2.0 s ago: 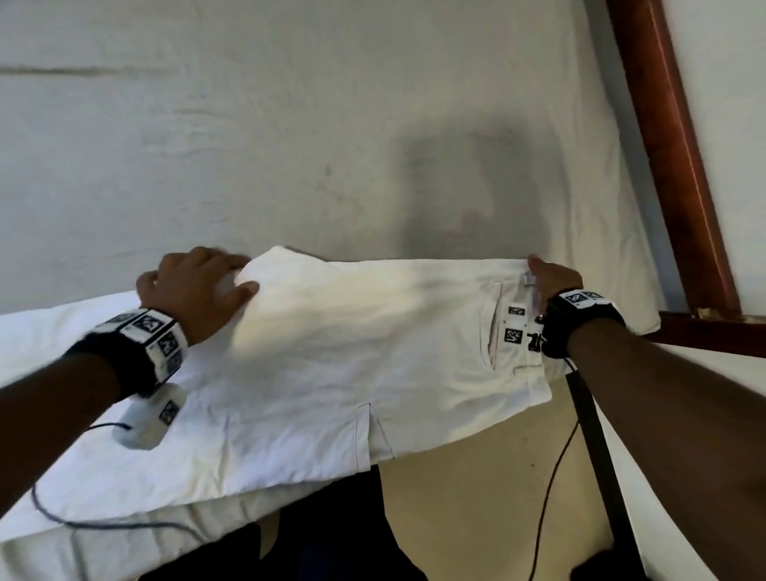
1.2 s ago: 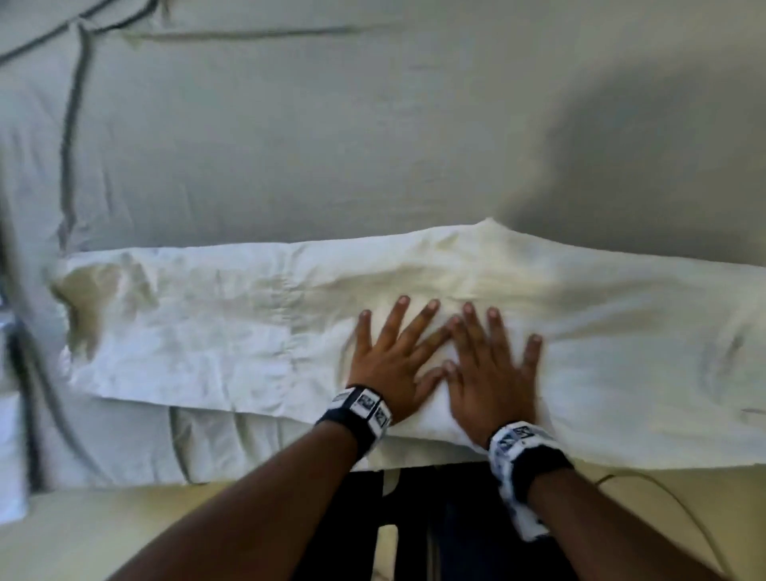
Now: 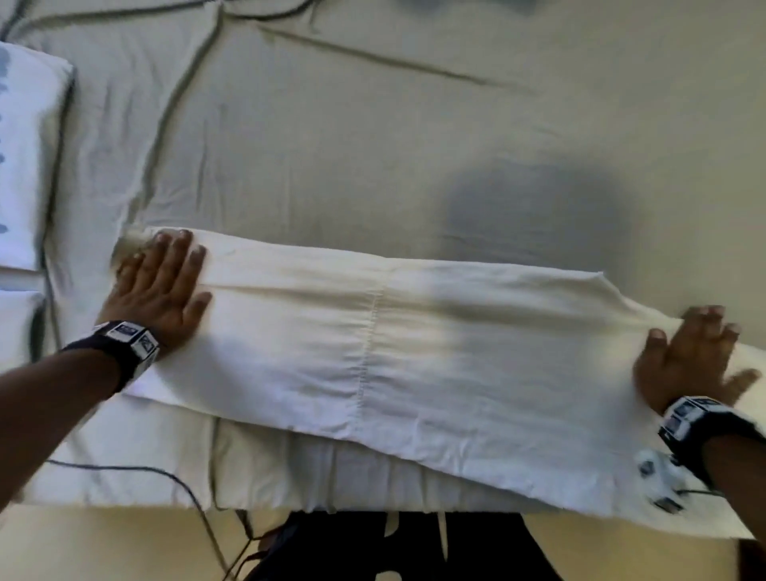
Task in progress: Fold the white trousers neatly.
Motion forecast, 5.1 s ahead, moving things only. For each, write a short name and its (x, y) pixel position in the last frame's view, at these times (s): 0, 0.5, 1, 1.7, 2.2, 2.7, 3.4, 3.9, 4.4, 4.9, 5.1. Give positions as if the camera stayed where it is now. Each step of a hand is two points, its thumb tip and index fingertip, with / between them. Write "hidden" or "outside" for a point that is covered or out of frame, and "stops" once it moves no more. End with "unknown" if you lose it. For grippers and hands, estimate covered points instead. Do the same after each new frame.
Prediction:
white trousers: (515, 377) (515, 377) (515, 377) (542, 384) (570, 409) (388, 345) (288, 335) (298, 344) (396, 353) (417, 360) (412, 364)
left hand: (205, 291)/(190, 248) (479, 439)/(490, 380) (497, 451)/(501, 394) (371, 424)/(331, 380) (312, 401)/(325, 382) (126, 384)/(116, 351) (86, 334)/(105, 349) (120, 359)/(84, 365) (228, 380)/(214, 384) (221, 396)/(208, 397) (216, 410)/(201, 419)
right hand: (656, 335)/(697, 318) (646, 379)/(670, 340) (625, 456)/(634, 409) outside outside (267, 374)/(290, 372) (228, 377)/(236, 361) (425, 438)/(429, 433) (550, 450)/(552, 443) (576, 486)/(565, 458) (583, 492)/(567, 463)

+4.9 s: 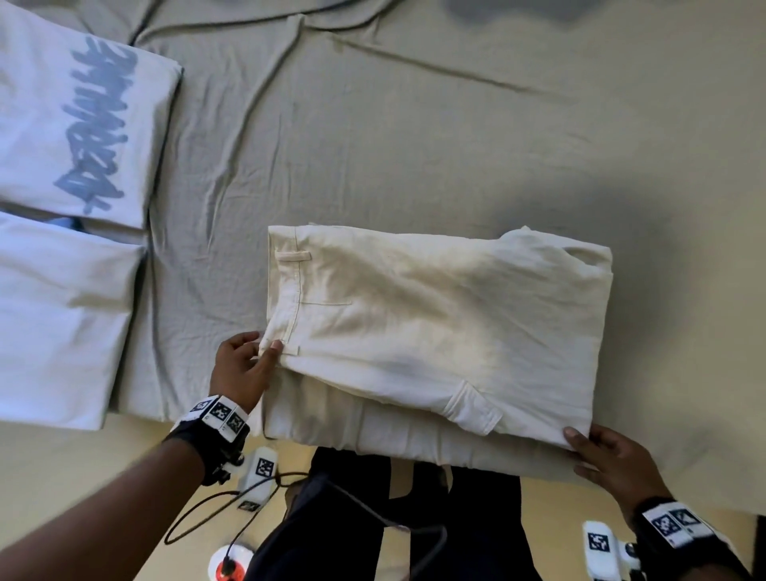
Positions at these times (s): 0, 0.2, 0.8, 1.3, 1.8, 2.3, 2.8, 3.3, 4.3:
white trousers: (443, 326) (437, 328) (426, 322) (431, 326) (424, 321) (427, 323) stops
left hand: (280, 338)/(267, 342) (274, 351)/(261, 357) (299, 250)/(292, 257) (297, 234)/(295, 253) (288, 260)/(279, 276) (276, 343)/(276, 350) (367, 324)/(354, 272) (337, 305)/(339, 265) (321, 247)/(311, 212)
right hand: (570, 439)/(567, 427) (575, 443)/(569, 432) (593, 266)/(594, 258) (536, 236)/(546, 254) (558, 263)/(579, 246) (563, 416)/(574, 450) (505, 374)/(532, 328) (543, 344)/(569, 313) (578, 270)/(598, 240)

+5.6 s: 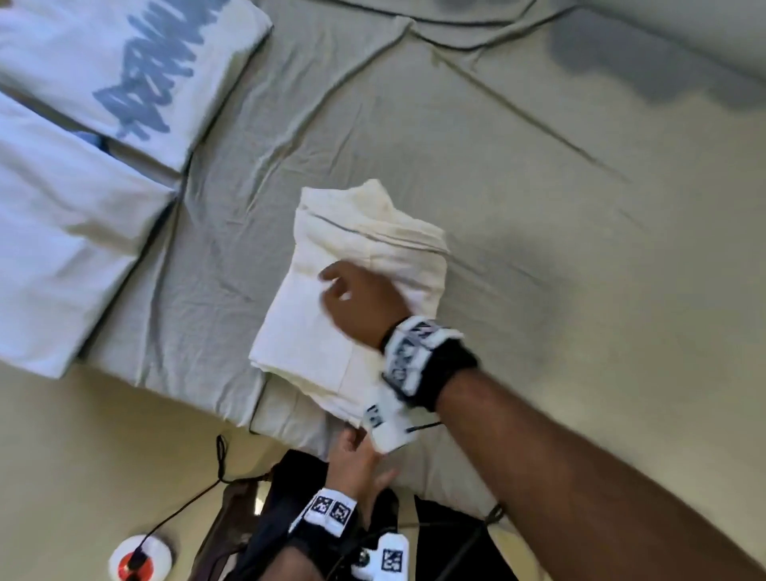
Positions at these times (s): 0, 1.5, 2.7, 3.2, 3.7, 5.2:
white trousers: (353, 305) (496, 339) (491, 341) (505, 347) (493, 344) (496, 344)
left hand: (397, 424)/(379, 423) (446, 367)/(456, 321) (391, 375)/(381, 377) (431, 282)/(415, 301) (457, 234)/(432, 248) (453, 323)/(405, 277)
right hand: (329, 296)/(326, 281) (508, 386)/(544, 358) (533, 446)/(537, 452) (598, 360)/(589, 375) (606, 294)/(601, 322) (528, 369)/(602, 382)

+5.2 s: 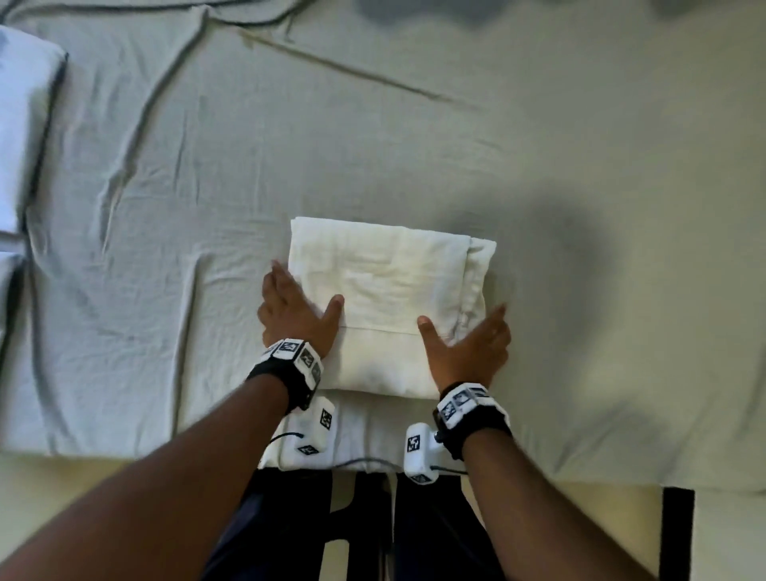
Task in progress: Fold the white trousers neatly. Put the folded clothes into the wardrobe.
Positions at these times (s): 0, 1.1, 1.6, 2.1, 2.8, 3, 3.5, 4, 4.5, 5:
white trousers: (385, 305) (116, 288) outside outside stops
left hand: (338, 299)/(278, 268) outside outside outside unknown
right hand: (422, 320)/(498, 310) (131, 281)/(161, 245) outside outside unknown

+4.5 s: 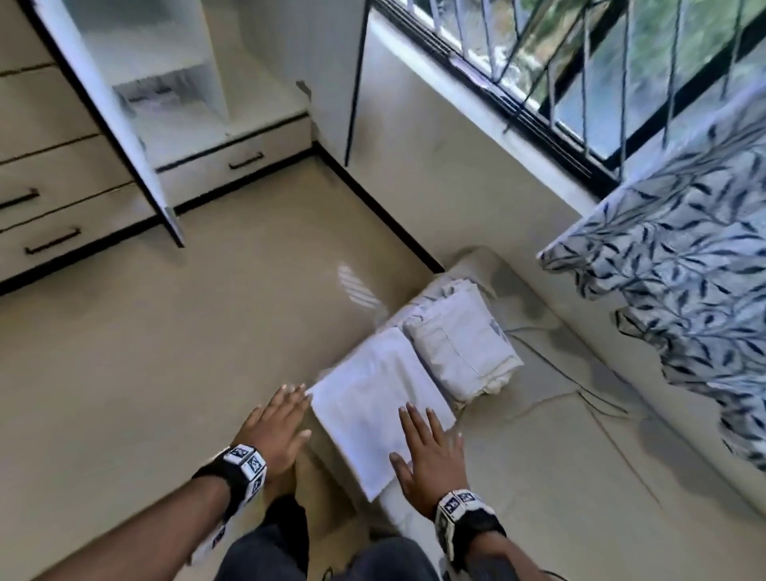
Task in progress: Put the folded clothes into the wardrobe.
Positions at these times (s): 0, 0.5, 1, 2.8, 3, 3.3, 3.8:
plain white folded clothes: (377, 405) (377, 405) (383, 405) (373, 333) (284, 317) (161, 302) (145, 197)
left hand: (307, 427)/(309, 388) (371, 398)/(360, 373) (373, 400)/(352, 372) unknown
right hand: (394, 451)/(404, 406) (428, 454)/(444, 453) (407, 423)/(409, 444) (472, 366)/(443, 318) (381, 324)/(376, 276) (251, 266)/(265, 231) (242, 149)/(237, 142)

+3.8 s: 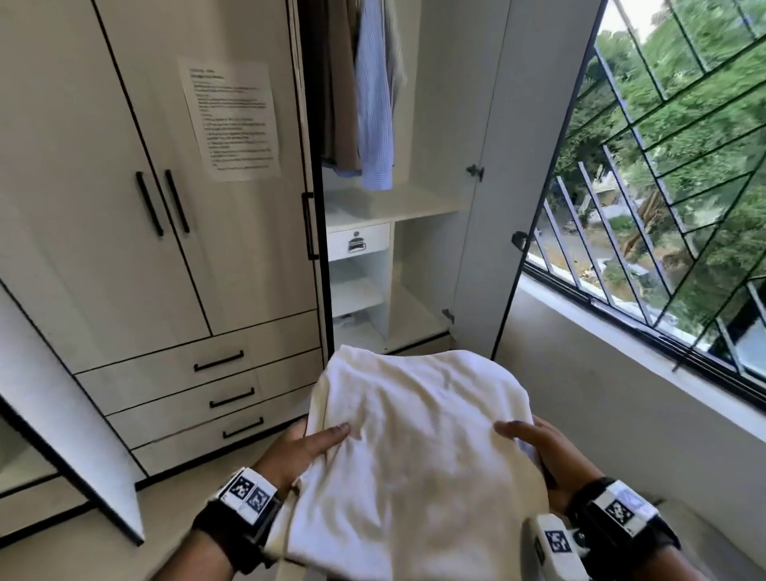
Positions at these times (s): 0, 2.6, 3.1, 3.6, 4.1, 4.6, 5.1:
plain white folded clothes: (413, 461) hidden hidden (341, 210) (346, 201) hidden hidden

